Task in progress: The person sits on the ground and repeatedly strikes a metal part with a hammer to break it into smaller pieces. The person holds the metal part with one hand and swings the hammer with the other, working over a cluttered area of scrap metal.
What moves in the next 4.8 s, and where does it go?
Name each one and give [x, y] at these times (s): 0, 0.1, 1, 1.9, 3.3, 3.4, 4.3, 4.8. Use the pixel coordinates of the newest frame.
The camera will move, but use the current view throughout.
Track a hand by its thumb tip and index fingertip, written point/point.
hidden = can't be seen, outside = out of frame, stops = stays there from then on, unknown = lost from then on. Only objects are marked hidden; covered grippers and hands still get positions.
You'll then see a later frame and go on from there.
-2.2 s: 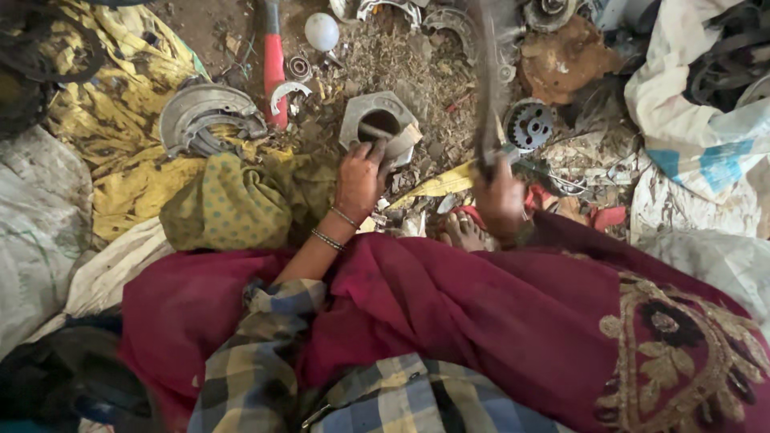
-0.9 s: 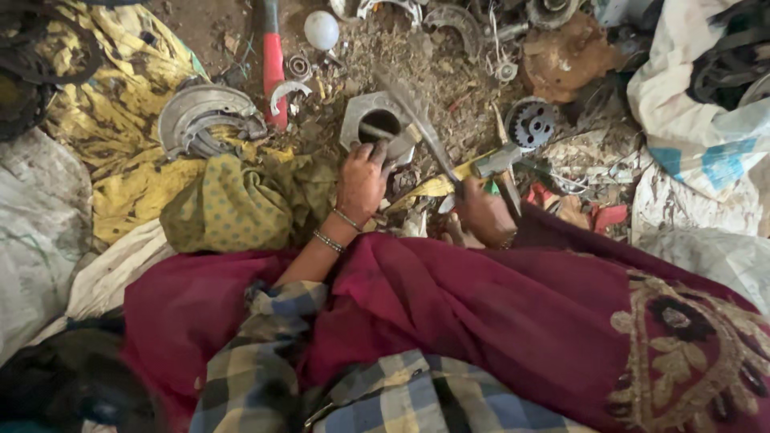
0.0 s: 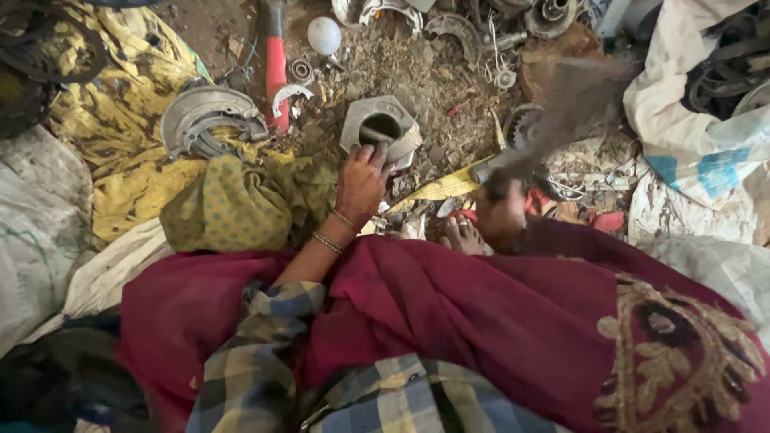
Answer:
curved billhook blade: [556, 118] [425, 143] [549, 117] [515, 83] [454, 116] [513, 79] [441, 150] [445, 150]
left hand: [391, 167]/[383, 140] [390, 167]/[383, 140] [386, 166]/[386, 139] [389, 166]/[384, 139] [388, 167]/[384, 138] [389, 166]/[385, 139] [396, 166]/[385, 138] [406, 170]/[369, 112]
right hand: [472, 191]/[487, 180] [459, 199]/[473, 186] [473, 190]/[489, 179] [485, 184]/[493, 178] [464, 191]/[473, 173] [485, 182]/[486, 174] [449, 214]/[456, 210] [450, 217]/[458, 210]

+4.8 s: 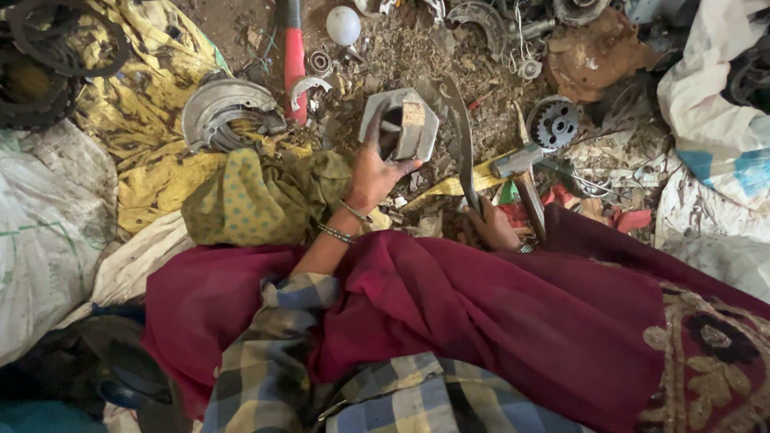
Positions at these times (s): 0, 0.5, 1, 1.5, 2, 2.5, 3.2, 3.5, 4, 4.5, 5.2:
curved billhook blade: [464, 142] [463, 141] [464, 140] [462, 137] [463, 134] [464, 138] [493, 96] [422, 135] [439, 125] [509, 90] [461, 107]
curved metal brake shoe: [410, 127] [374, 111] [363, 111] [379, 132] [377, 115] [385, 117] [413, 127] [407, 134] [414, 130] [424, 129] [427, 131]
left hand: [423, 163]/[386, 104] [365, 122]/[358, 107] [374, 125]/[346, 97] [362, 118]/[362, 123] [361, 114]/[359, 116] [370, 121]/[368, 116] [399, 138]/[397, 135] [404, 139]/[398, 137] [406, 137]/[400, 137] [411, 137]/[408, 136] [429, 130]/[413, 123]
right hand: [468, 210]/[477, 204] [466, 210]/[474, 205] [468, 210]/[474, 206] [467, 208]/[476, 203] [467, 208]/[477, 205] [467, 207]/[474, 203] [482, 195]/[494, 177] [467, 204]/[475, 188] [469, 199]/[481, 187] [489, 184]/[505, 166] [487, 189]/[494, 179]

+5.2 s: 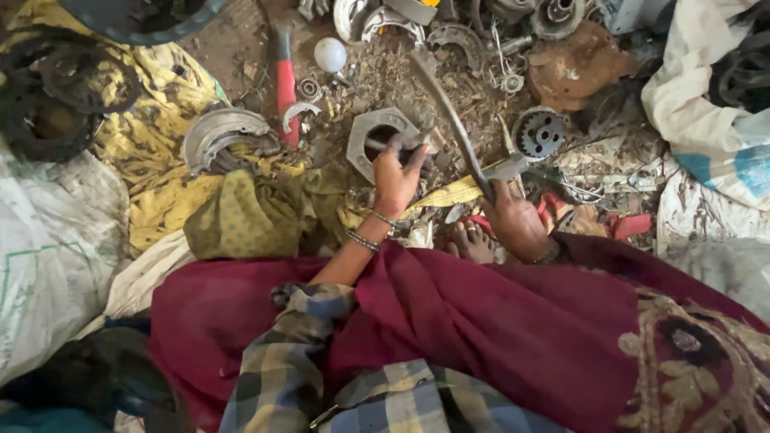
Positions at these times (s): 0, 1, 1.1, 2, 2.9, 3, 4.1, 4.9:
curved billhook blade: [454, 120] [433, 143] [453, 124] [425, 146] [411, 152] [413, 148] [473, 103] [434, 125]
curved metal brake shoe: [421, 144] [385, 144] [388, 148] [409, 163] [396, 154] [400, 153] [404, 149] [408, 148]
left hand: [423, 143]/[408, 138] [400, 144]/[396, 149] [397, 145]/[393, 149] [416, 192]/[405, 175] [414, 187]/[404, 178] stops
right hand: [484, 196]/[490, 186] [476, 210]/[485, 197] [479, 206]/[490, 195] [446, 215]/[454, 203] [443, 214]/[453, 204] [444, 210]/[452, 205] [460, 196]/[468, 189] [447, 198]/[455, 194]

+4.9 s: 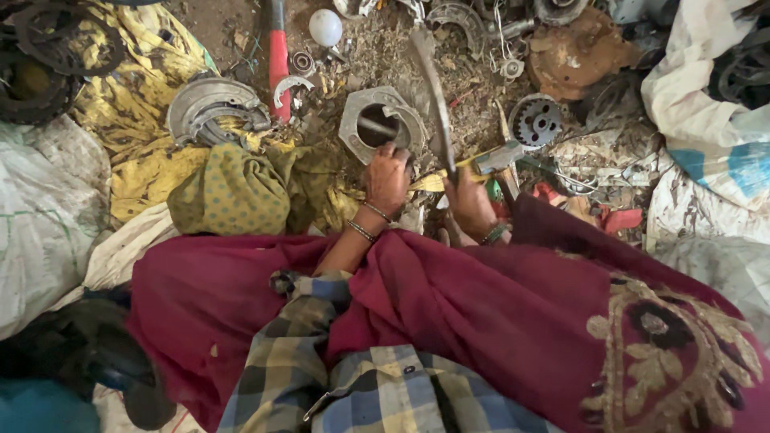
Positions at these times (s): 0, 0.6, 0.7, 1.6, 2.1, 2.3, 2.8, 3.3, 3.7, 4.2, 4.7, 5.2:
curved billhook blade: [438, 102] [488, 75] [569, 114] [517, 74] [503, 73] [484, 103] [470, 103] [460, 96] [452, 100] [413, 129] [435, 103] [503, 86]
left hand: [410, 165]/[406, 156] [405, 167]/[403, 157] [406, 165]/[403, 156] [397, 167]/[404, 153] [393, 166]/[401, 154] [396, 163]/[401, 152] [397, 163]/[401, 152] [395, 164]/[399, 151] [388, 164]/[395, 152] [408, 166]/[395, 142] [394, 166]/[399, 144] [402, 166]/[407, 155]
right hand: [446, 179]/[455, 175] [463, 174]/[477, 160] [472, 173]/[479, 165] [474, 170]/[487, 161] [474, 164]/[484, 158] [457, 176]/[468, 168] [462, 178]/[470, 170] [458, 179]/[464, 171] [450, 179]/[460, 174] [435, 197]/[447, 190] [443, 182]/[454, 174] [466, 173]/[477, 165]

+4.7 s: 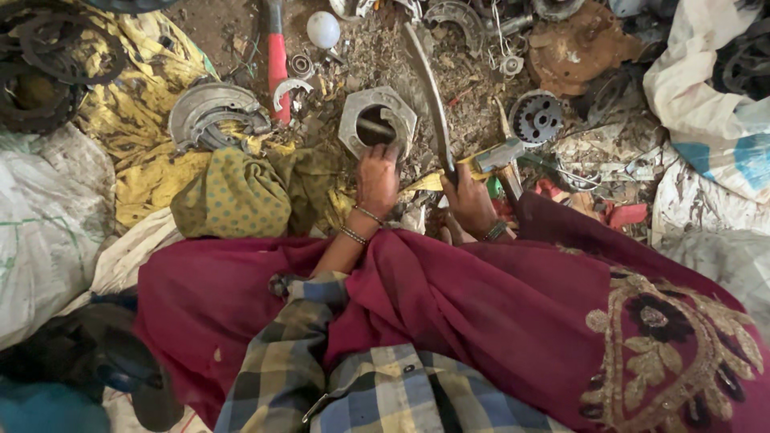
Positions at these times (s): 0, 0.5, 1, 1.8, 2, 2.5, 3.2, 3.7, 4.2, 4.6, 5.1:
curved billhook blade: [433, 102] [500, 83] [576, 100] [475, 99] [582, 72] [496, 69] [569, 116] [575, 116] [591, 128] [503, 66] [460, 131]
left hand: [393, 166]/[398, 144] [401, 166]/[406, 155] [409, 167]/[409, 162] [403, 161]/[403, 154] [398, 164]/[401, 154] [398, 164]/[403, 151] [402, 167]/[404, 163] [407, 171]/[408, 162] [406, 170]/[408, 163] [404, 166]/[407, 156] [384, 126]/[380, 126]
right hand: [443, 181]/[454, 173] [465, 172]/[476, 164] [478, 172]/[485, 163] [464, 177]/[470, 167] [498, 158]/[507, 148] [476, 169]/[488, 153] [469, 171]/[469, 158] [479, 171]/[488, 161] [482, 171]/[489, 161] [473, 162]/[487, 155] [460, 201]/[464, 196]

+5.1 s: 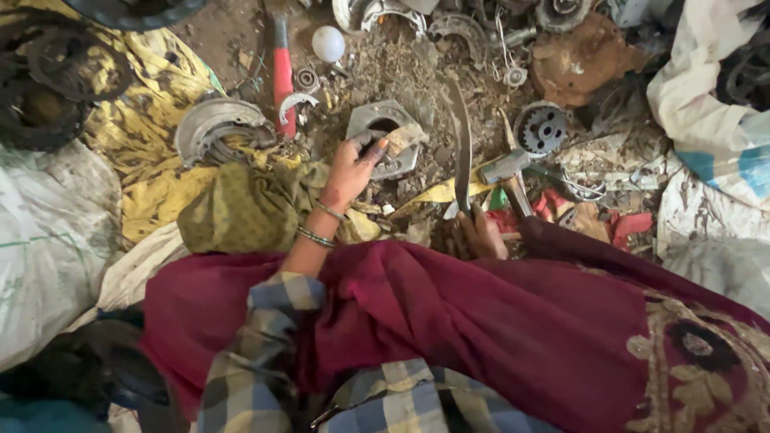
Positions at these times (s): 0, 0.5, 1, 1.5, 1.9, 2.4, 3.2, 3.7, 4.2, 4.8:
curved billhook blade: [462, 147] [464, 152] [462, 152] [447, 155] stops
curved metal brake shoe: [402, 138] [398, 135] [393, 132] [403, 123] [398, 120] [399, 113] [407, 123] [408, 126] [406, 131] [405, 134]
left hand: [386, 142]/[383, 141] [385, 144]/[375, 127] [378, 149]/[373, 122] [400, 149]/[380, 104] [422, 167]/[383, 105] [416, 169]/[400, 105] [419, 171]/[401, 113] [420, 169]/[399, 115] [420, 172]/[389, 115] [386, 142]/[381, 119]
right hand: [462, 216]/[466, 210] [466, 214]/[469, 209] [464, 212]/[469, 211] [439, 233]/[450, 208] [441, 235]/[440, 210] [446, 234]/[444, 215] [450, 229]/[448, 218] [523, 194]/[537, 178] [517, 205]/[542, 184] [514, 210]/[540, 192]

